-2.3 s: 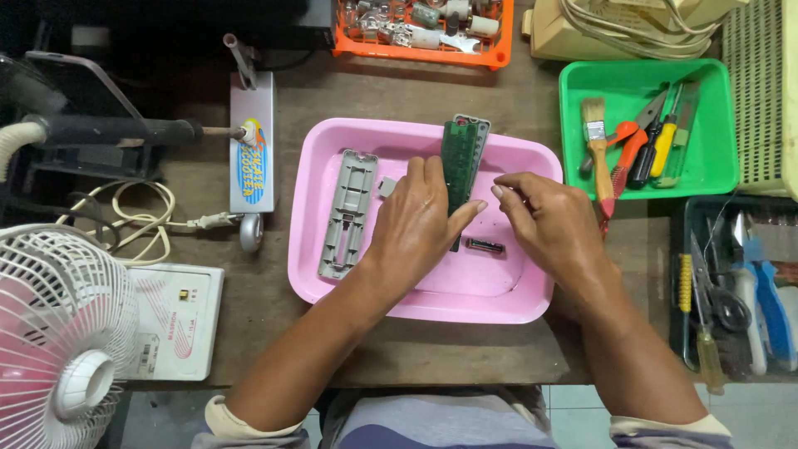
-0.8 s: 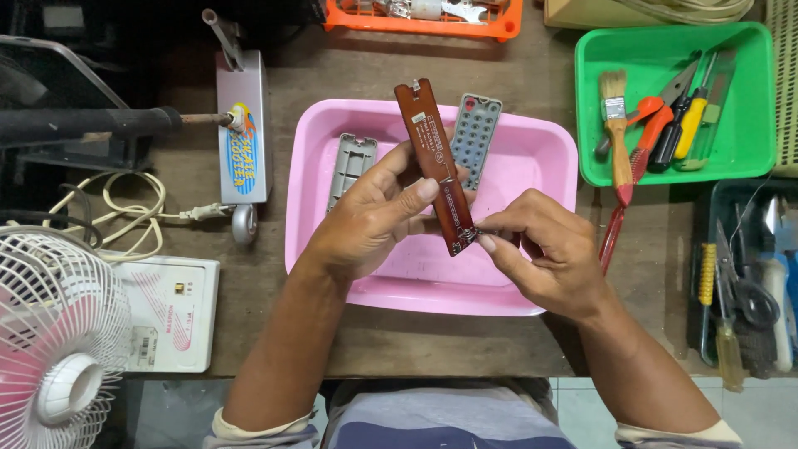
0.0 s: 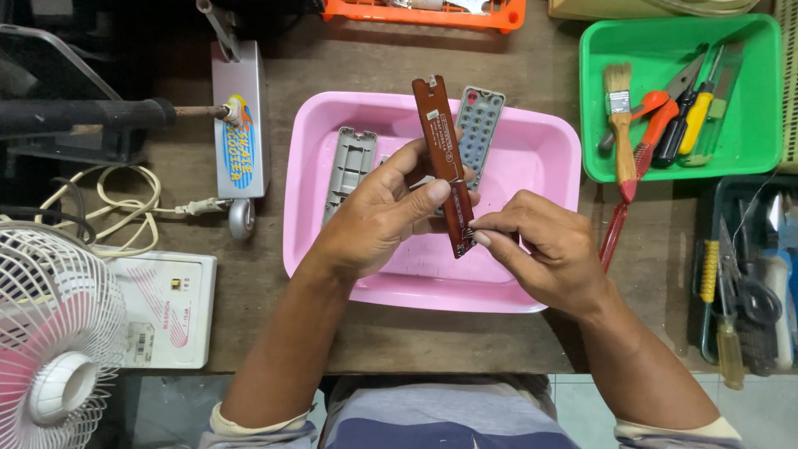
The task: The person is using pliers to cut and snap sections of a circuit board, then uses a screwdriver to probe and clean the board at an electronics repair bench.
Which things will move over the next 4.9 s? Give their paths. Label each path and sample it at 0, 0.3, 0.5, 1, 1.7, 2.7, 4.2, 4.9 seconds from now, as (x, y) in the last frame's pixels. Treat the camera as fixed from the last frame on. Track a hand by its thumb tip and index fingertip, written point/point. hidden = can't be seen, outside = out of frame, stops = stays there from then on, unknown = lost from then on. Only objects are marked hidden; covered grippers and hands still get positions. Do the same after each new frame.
long brown and green circuit board: (445, 166) (446, 168) (448, 171) (449, 173) (453, 165) (469, 133) (390, 86) (409, 97)
left hand: (446, 186)/(458, 143) (444, 182)/(461, 148) (443, 177)/(467, 156) (440, 176)/(467, 160) (452, 196)/(462, 141) (466, 222)/(470, 143) (393, 143)/(421, 143) (396, 174)/(430, 148)
right hand: (480, 234)/(474, 225) (479, 234)/(473, 226) (481, 235)/(475, 227) (487, 233)/(480, 222) (475, 238)/(469, 232) (482, 223)/(481, 210) (546, 239)/(545, 221) (688, 135)/(690, 135)

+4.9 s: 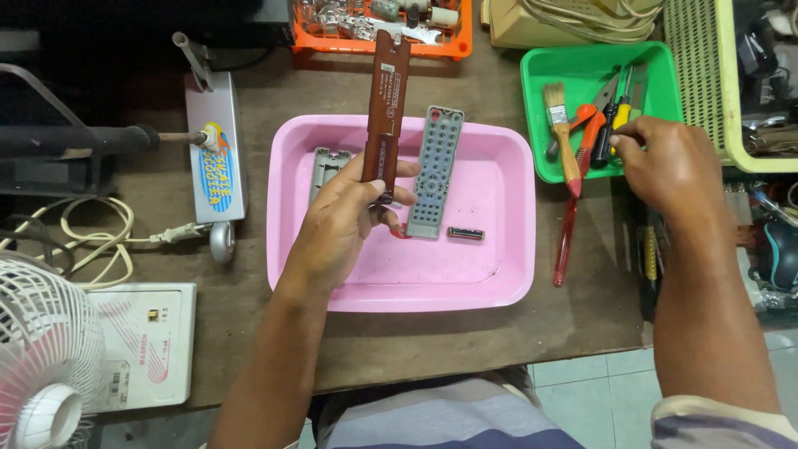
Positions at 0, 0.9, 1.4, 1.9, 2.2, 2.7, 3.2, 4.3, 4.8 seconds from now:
long brown and green circuit board: (385, 116) (390, 114) (392, 121) (395, 124) (397, 127) (416, 143) (429, 163) (439, 154) (445, 153)
orange-handled needle-nose pliers: (595, 117) (595, 117) (597, 110) (639, 102) (737, 93) (572, 259) (448, 307) (443, 265) (440, 266)
left hand: (379, 184)/(407, 160) (377, 180)/(404, 141) (377, 180)/(405, 143) (381, 187)/(410, 146) (382, 189)/(408, 145) (383, 198)/(402, 164) (390, 198)/(413, 176) (392, 209)/(419, 171) (394, 211)/(417, 173)
right hand: (618, 140)/(619, 140) (588, 131)/(611, 131) (613, 118)/(629, 108) (648, 114)/(668, 86) (732, 108)/(757, 78) (593, 245)/(563, 212) (464, 287)/(455, 262) (457, 263)/(459, 230) (454, 259)/(452, 223)

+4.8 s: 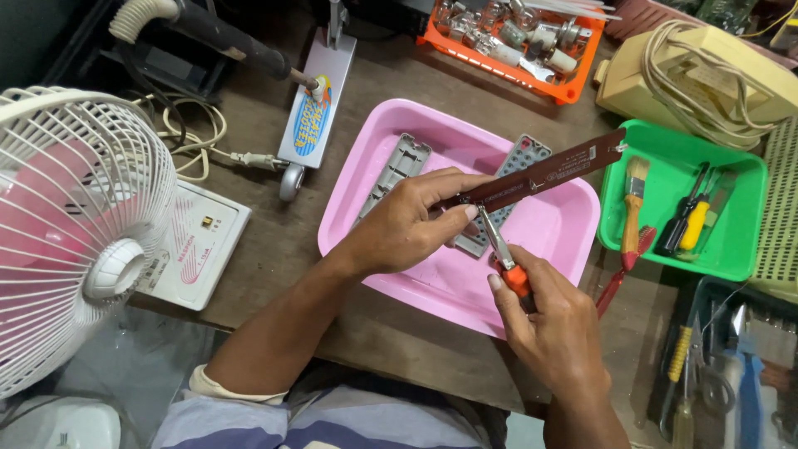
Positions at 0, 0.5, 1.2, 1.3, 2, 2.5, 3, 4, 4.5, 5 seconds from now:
long brown and green circuit board: (539, 177) (542, 177) (554, 204) (547, 206) (543, 202) (541, 201) (544, 201) (537, 203) (541, 203) (528, 208)
orange-handled needle-nose pliers: (511, 272) (523, 269) (524, 276) (527, 277) (523, 274) (524, 276) (525, 277) (519, 276) stops
left hand: (469, 211)/(502, 185) (486, 212)/(499, 182) (498, 229)/(504, 207) (499, 230)/(506, 208) (491, 222)/(504, 204) (492, 226)/(502, 209) (495, 225)/(497, 215) (483, 218)/(487, 217) (485, 222)/(487, 211) (482, 221)/(490, 206)

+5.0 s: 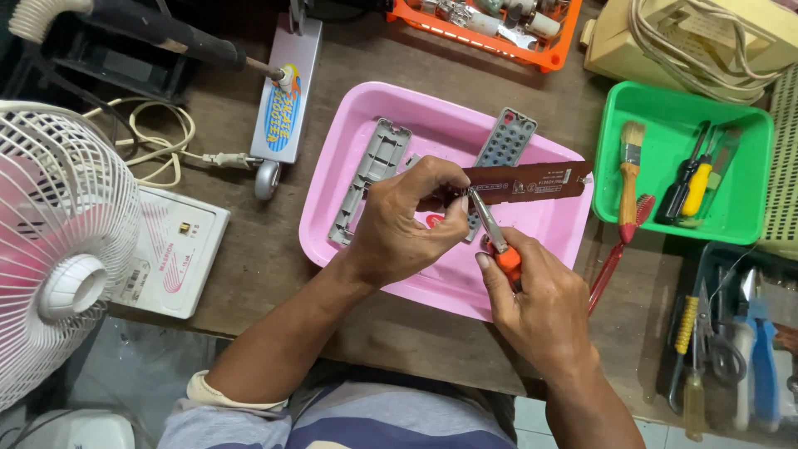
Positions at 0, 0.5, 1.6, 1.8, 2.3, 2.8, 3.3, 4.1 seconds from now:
long brown and green circuit board: (509, 185) (511, 184) (520, 153) (523, 156) (512, 128) (523, 142) (524, 154) (518, 152)
orange-handled needle-nose pliers: (505, 254) (502, 254) (500, 253) (500, 253) (553, 242) (501, 250) stops
left hand: (462, 202)/(468, 185) (460, 202)/(461, 196) (449, 203)/(450, 204) (448, 201)/(450, 202) (433, 192)/(430, 187) (446, 198)/(443, 190) (451, 202)/(453, 195) (452, 199)/(448, 198)
right hand: (484, 259)/(496, 233) (481, 258)/(494, 231) (481, 259)/(497, 231) (483, 257)/(496, 229) (532, 243)/(550, 221) (484, 258)/(493, 229) (480, 258)/(492, 226) (479, 260)/(493, 235)

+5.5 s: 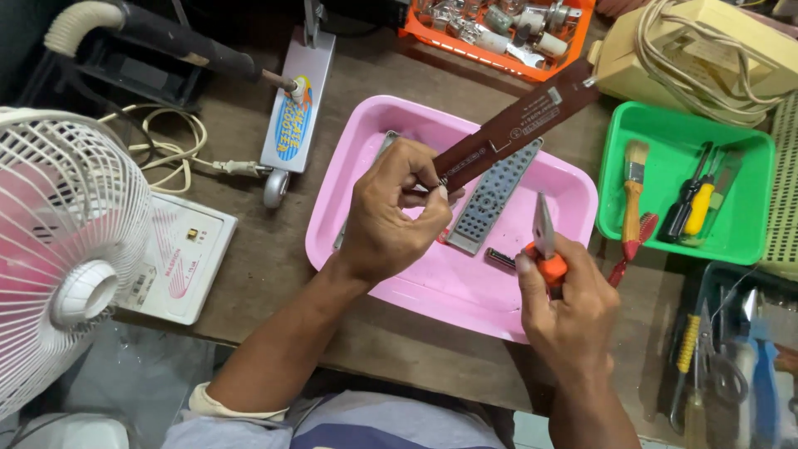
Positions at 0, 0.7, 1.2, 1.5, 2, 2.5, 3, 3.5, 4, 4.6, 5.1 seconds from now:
long brown and green circuit board: (511, 127) (572, 200) (560, 200) (556, 202) (559, 196) (554, 200) (534, 210) (528, 124) (502, 136) (519, 145) (529, 155)
orange-handled needle-nose pliers: (547, 261) (610, 223) (598, 227) (591, 227) (600, 218) (595, 221) (574, 226) (584, 205) (553, 243) (530, 246) (525, 250)
left hand: (441, 191)/(431, 188) (491, 236)/(501, 192) (490, 245)/(486, 236) (488, 235)/(484, 230) (475, 207)/(467, 218) (463, 209)/(492, 181) (498, 233)/(526, 226) (501, 163)/(539, 168) (474, 159)/(504, 176) (486, 177)/(508, 183) (491, 184)/(511, 186)
right hand: (527, 259)/(538, 246) (565, 217)/(590, 215) (552, 221)/(582, 213) (544, 221)/(572, 212) (558, 217)/(585, 210) (553, 221)/(578, 207) (535, 234)/(556, 212) (555, 218)/(564, 189) (530, 240)/(540, 214) (518, 248)/(514, 220) (507, 250)/(508, 225)

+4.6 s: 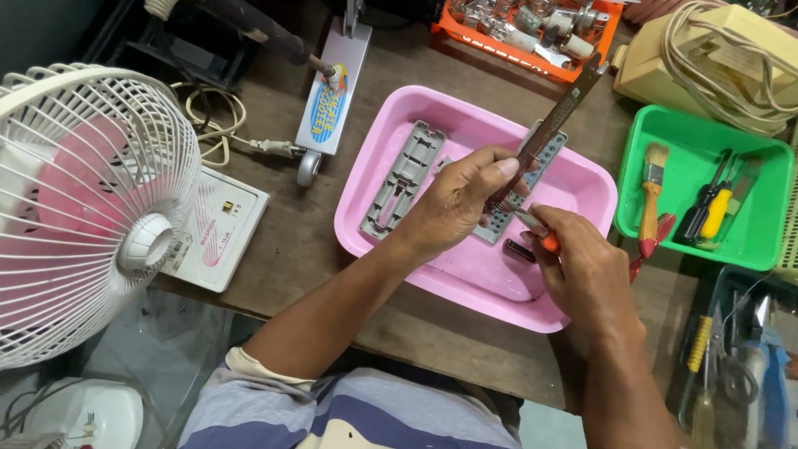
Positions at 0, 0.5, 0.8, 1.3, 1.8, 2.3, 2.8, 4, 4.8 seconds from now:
long brown and green circuit board: (546, 135) (554, 145) (553, 144) (550, 143) (578, 214) (612, 199) (610, 198) (598, 183) (588, 167)
orange-handled needle-nose pliers: (547, 237) (542, 240) (541, 241) (544, 241) (639, 211) (675, 206) (674, 205) (653, 200) (563, 232)
left hand: (513, 163)/(532, 172) (517, 171)/(534, 175) (516, 169)/(536, 174) (517, 169)/(533, 179) (551, 218)/(559, 244) (525, 239)/(541, 173) (525, 240)/(540, 178) (549, 215)/(547, 206) (527, 193)/(532, 175)
right hand: (535, 238)/(534, 211) (524, 240)/(527, 216) (522, 243)/(527, 215) (523, 241)/(527, 214) (617, 197)/(619, 202) (645, 198)/(654, 208) (644, 193)/(654, 204) (627, 201)/(637, 194) (539, 238)/(559, 204)

